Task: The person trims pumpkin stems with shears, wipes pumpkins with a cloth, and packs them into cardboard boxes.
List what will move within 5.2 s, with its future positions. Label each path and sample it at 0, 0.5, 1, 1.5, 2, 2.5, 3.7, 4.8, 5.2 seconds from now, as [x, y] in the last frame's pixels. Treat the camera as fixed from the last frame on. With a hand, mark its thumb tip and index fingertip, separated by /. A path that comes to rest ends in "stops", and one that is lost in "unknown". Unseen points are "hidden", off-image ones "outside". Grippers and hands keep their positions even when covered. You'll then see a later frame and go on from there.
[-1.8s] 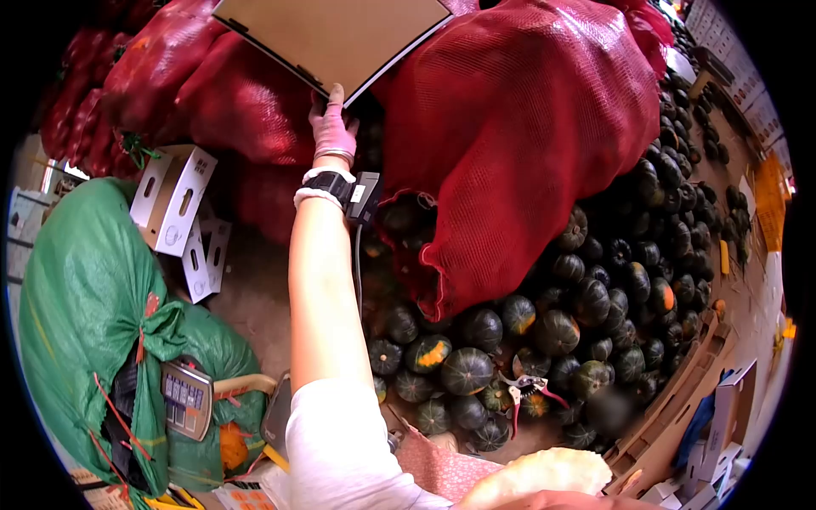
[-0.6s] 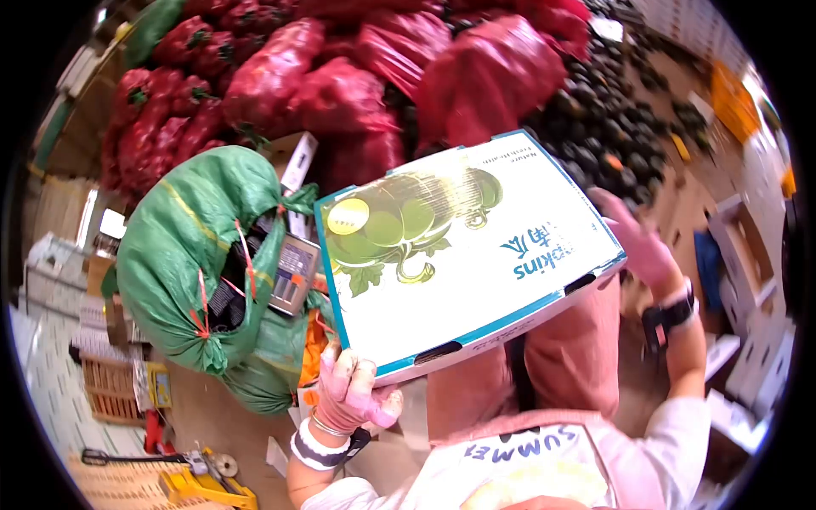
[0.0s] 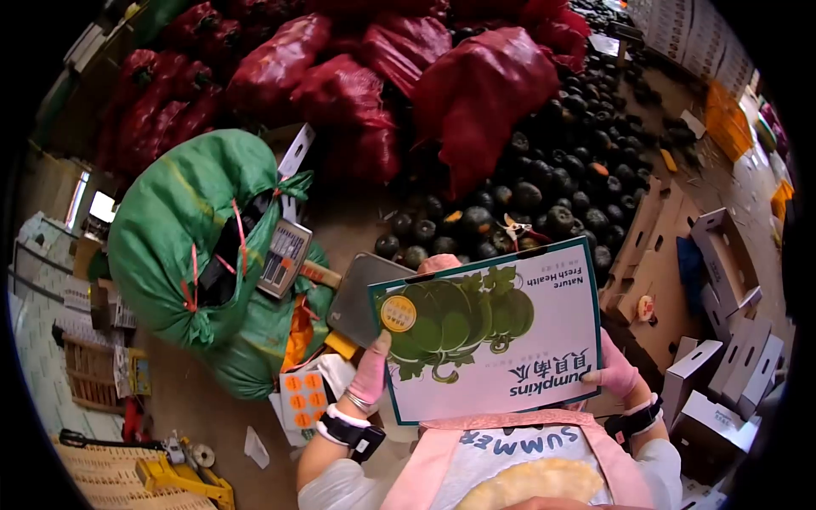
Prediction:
white printed pumpkin box lid: [487, 331] [502, 320] [498, 299] [494, 330] [517, 284] [642, 237] [687, 246] [693, 265] [695, 268]
brown cardboard box tray: hidden hidden hidden [450, 248] [403, 231] [376, 300] [418, 303] stops
left hand: [389, 333]/[406, 326] [383, 329]/[399, 302] [353, 266]/[401, 272] [391, 308]/[409, 302] [355, 267]/[381, 263] [350, 332]/[340, 327] [494, 309]/[487, 274] stops
right hand: [588, 381]/[578, 319] [632, 320]/[599, 305] [627, 271]/[595, 273] [611, 346]/[603, 287] [655, 322]/[635, 295] [717, 327]/[722, 302] [663, 332]/[714, 315] [658, 328]/[695, 311] [658, 329]/[693, 314]

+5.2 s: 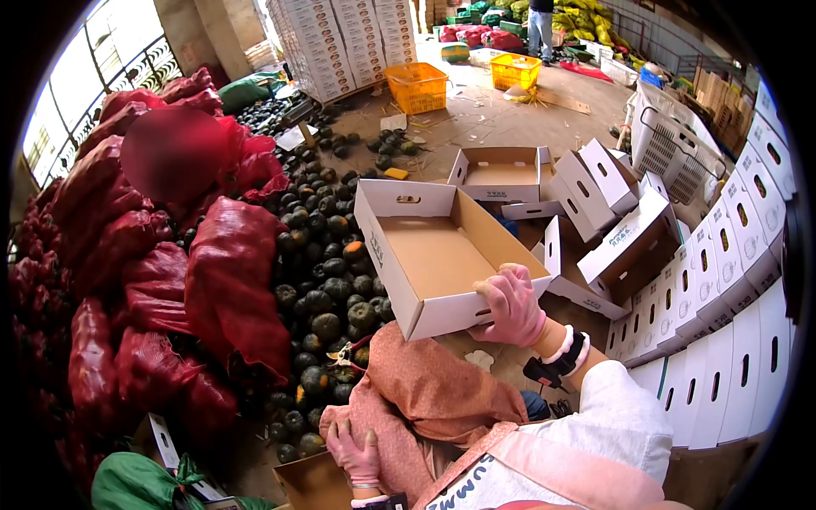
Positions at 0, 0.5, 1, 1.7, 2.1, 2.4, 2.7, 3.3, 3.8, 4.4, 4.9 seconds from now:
white printed pumpkin box lid: [446, 255] [450, 277] [448, 300] [467, 297] [476, 284] [550, 336] [550, 364] [525, 376] [526, 376] [553, 350] [562, 335]
right hand: [475, 318]/[478, 284] [479, 315]/[483, 284] [479, 320]/[482, 290] [481, 323]/[487, 291] [545, 302]/[556, 227] [592, 332]/[607, 280] [566, 360]/[582, 329] [546, 366]/[557, 345] [545, 367]/[557, 347] [572, 347]/[582, 325] [608, 315]/[605, 303]

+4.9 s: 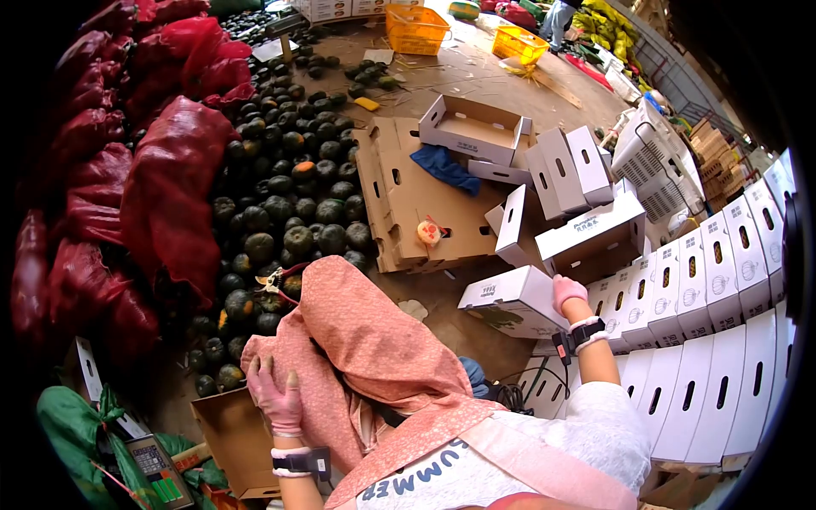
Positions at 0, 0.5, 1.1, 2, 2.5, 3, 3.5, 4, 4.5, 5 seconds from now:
white printed pumpkin box lid: [516, 303] [510, 310] [506, 335] [499, 307] [502, 317] [489, 316] [479, 317] stops
large dark green pumpkin: [256, 219] [256, 219] [256, 219] [256, 219] [256, 219] [256, 219] [256, 219] [256, 219] [251, 212] [283, 177]
right hand: [559, 297]/[558, 284] [543, 283]/[549, 275] [487, 337]/[490, 317] [552, 316]/[548, 307] [529, 364]/[531, 359] [501, 375]/[505, 370] [326, 288]/[321, 273] [261, 261]/[257, 237] [244, 207]/[255, 194] [289, 170]/[289, 164]

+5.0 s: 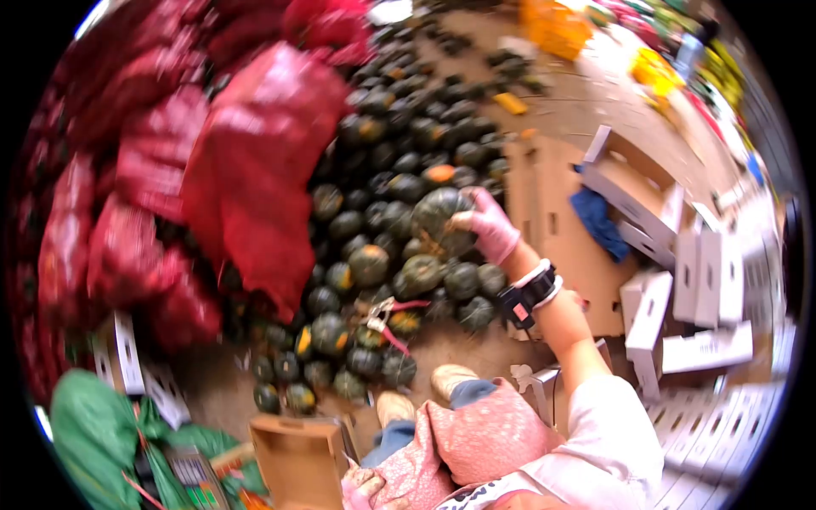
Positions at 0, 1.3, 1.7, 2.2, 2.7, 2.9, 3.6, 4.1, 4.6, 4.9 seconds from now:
left hand: [409, 498]/[400, 474] [407, 487]/[384, 456] [409, 484]/[386, 453] [398, 498]/[378, 468] [395, 502]/[373, 477] [396, 498]/[375, 474] [396, 500]/[372, 473] [396, 500]/[379, 475] [409, 496]/[383, 473] [404, 505]/[379, 489]

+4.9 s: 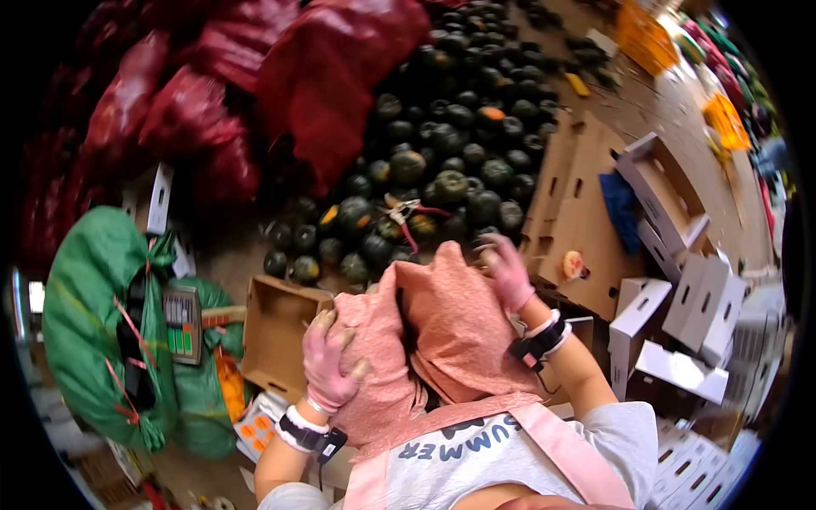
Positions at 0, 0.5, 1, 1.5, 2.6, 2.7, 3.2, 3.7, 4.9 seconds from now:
red-handled pruning shears: [403, 212] [403, 212] [403, 212] [388, 218] [420, 194] [422, 195] [426, 195] [369, 222] [413, 213]
green pumpkin with small orange patch: [356, 214] [356, 214] [350, 218] [326, 215] [271, 314] stops
dark green pumpkin with stem: [357, 187] [357, 187] [357, 187] [357, 187] [357, 187] [355, 193] [338, 196] [328, 238] [298, 288]
left hand: [365, 359]/[349, 330] [301, 354]/[290, 329] [369, 229]/[360, 201] [306, 210]/[328, 197] [374, 202]/[350, 179] [371, 195]/[344, 181] [319, 192]/[337, 180] [294, 225]/[335, 213] [281, 291]/[302, 271]
right hand: [481, 256]/[478, 246] [412, 246]/[420, 208] [412, 237]/[422, 215] [401, 235]/[398, 212] [424, 221]/[425, 210] [425, 222]/[425, 210] [425, 220]/[427, 204] [395, 232]/[387, 208] [417, 233]/[420, 229]

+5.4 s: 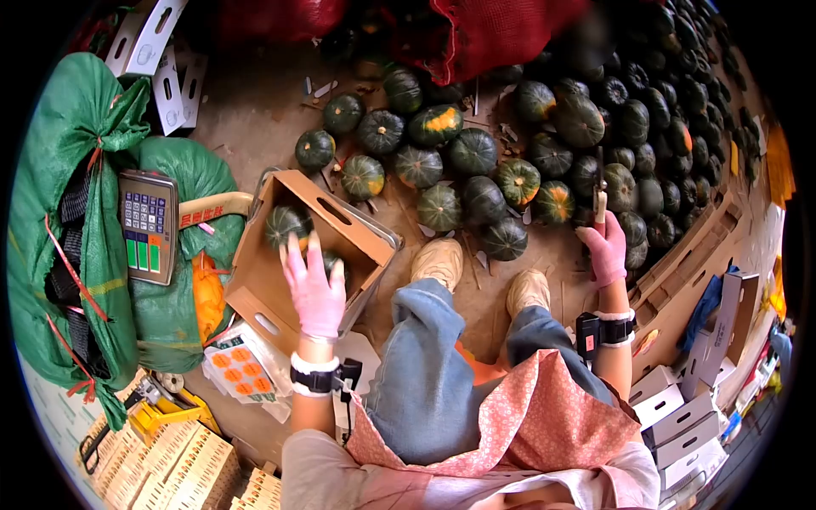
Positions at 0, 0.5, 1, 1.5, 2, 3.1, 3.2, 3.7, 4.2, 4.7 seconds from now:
red-handled pruning shears: [599, 204] [612, 207] [611, 205] [605, 201] [602, 208] [684, 251] [683, 250] [682, 260] [672, 217] [655, 210]
dark green ribbed pumpkin: [402, 89] [406, 78] [378, 114] [469, 152] [492, 112] stops
olive green pumpkin with orange spot: [579, 121] [579, 121] [579, 121] [579, 121] [579, 121] [599, 140] [599, 138] [283, 258] [275, 286] [267, 266]
left hand: [335, 264]/[314, 232] [429, 86]/[385, 66] [380, 108]/[366, 92] [511, 192]/[512, 156] [494, 163]/[495, 144] [599, 162]/[599, 117] [600, 159]/[594, 116] [269, 262]/[264, 241] [283, 292]/[267, 277] [250, 274]/[256, 263]
right hand: [583, 228]/[587, 223] [596, 222]/[591, 219] [594, 222]/[591, 216] [587, 218]/[586, 212] [581, 224]/[581, 220] [666, 242]/[666, 236] [664, 242]/[665, 236] [662, 245]/[663, 251] [646, 210]/[647, 204] [640, 208]/[659, 192]

